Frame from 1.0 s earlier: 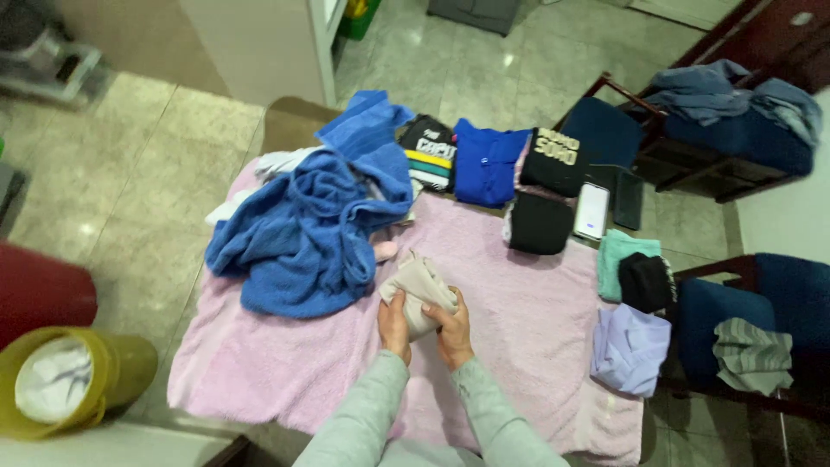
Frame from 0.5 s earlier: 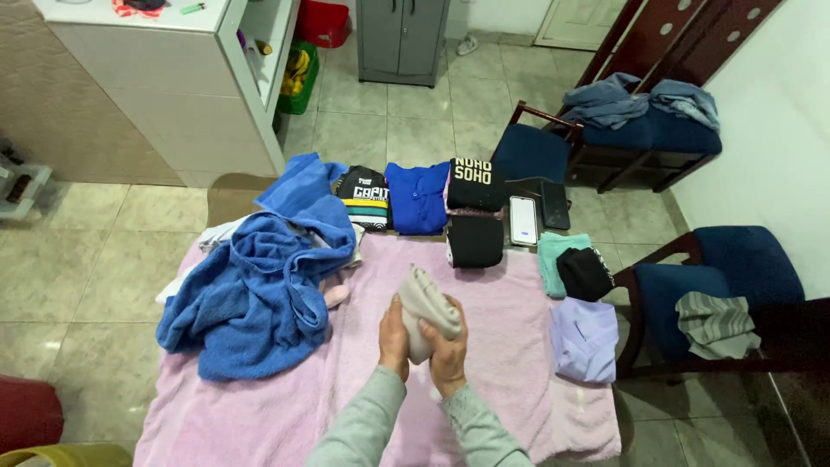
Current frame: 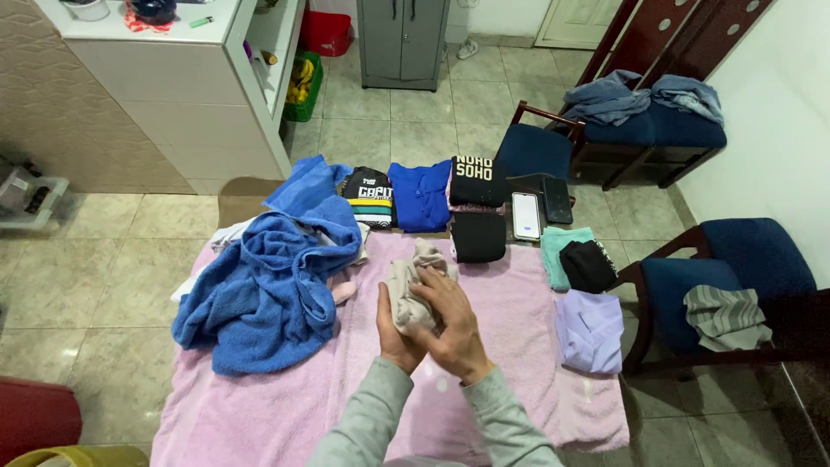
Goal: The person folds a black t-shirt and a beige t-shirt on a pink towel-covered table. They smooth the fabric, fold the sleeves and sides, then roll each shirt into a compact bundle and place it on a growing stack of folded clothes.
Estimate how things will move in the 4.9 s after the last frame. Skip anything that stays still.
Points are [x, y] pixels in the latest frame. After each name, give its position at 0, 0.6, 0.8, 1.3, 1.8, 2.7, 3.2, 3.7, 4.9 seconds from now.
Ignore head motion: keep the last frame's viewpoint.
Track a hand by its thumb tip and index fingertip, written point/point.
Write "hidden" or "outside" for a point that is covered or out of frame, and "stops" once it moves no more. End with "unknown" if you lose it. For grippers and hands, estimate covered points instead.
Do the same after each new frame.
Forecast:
beige folded t-shirt: [415, 288] [428, 313] [437, 314] [433, 321] [435, 331] [461, 301] [453, 311] [474, 305] [476, 229]
left hand: [376, 276]/[419, 264] [395, 306]/[423, 289] [409, 311]/[429, 297] [406, 301]/[436, 290] [404, 304]/[436, 291] [444, 308]/[437, 270] [445, 299]/[439, 290] [459, 268]/[463, 298] [454, 260]/[454, 261]
right hand: [399, 327]/[412, 290] [440, 288]/[447, 280] [453, 278]/[457, 270] [430, 309]/[438, 299] [417, 304]/[423, 269] [446, 313]/[470, 269] [483, 302]/[474, 283] [481, 279]/[476, 286] [469, 227]/[473, 210]

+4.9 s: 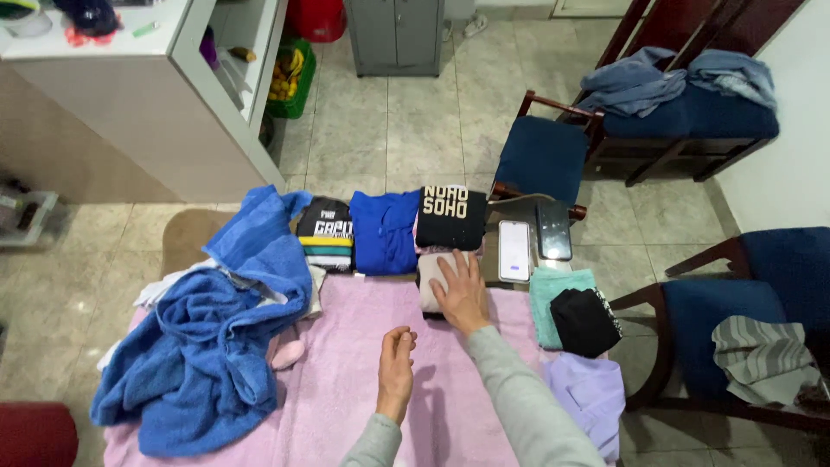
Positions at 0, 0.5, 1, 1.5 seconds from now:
left hand: [405, 336]/[409, 330] [392, 364]/[389, 353] [384, 370]/[384, 362] [289, 376]/[294, 375]
right hand: [433, 281]/[440, 259] [438, 284]/[448, 259] [379, 351]/[376, 343] [286, 379]/[280, 361]

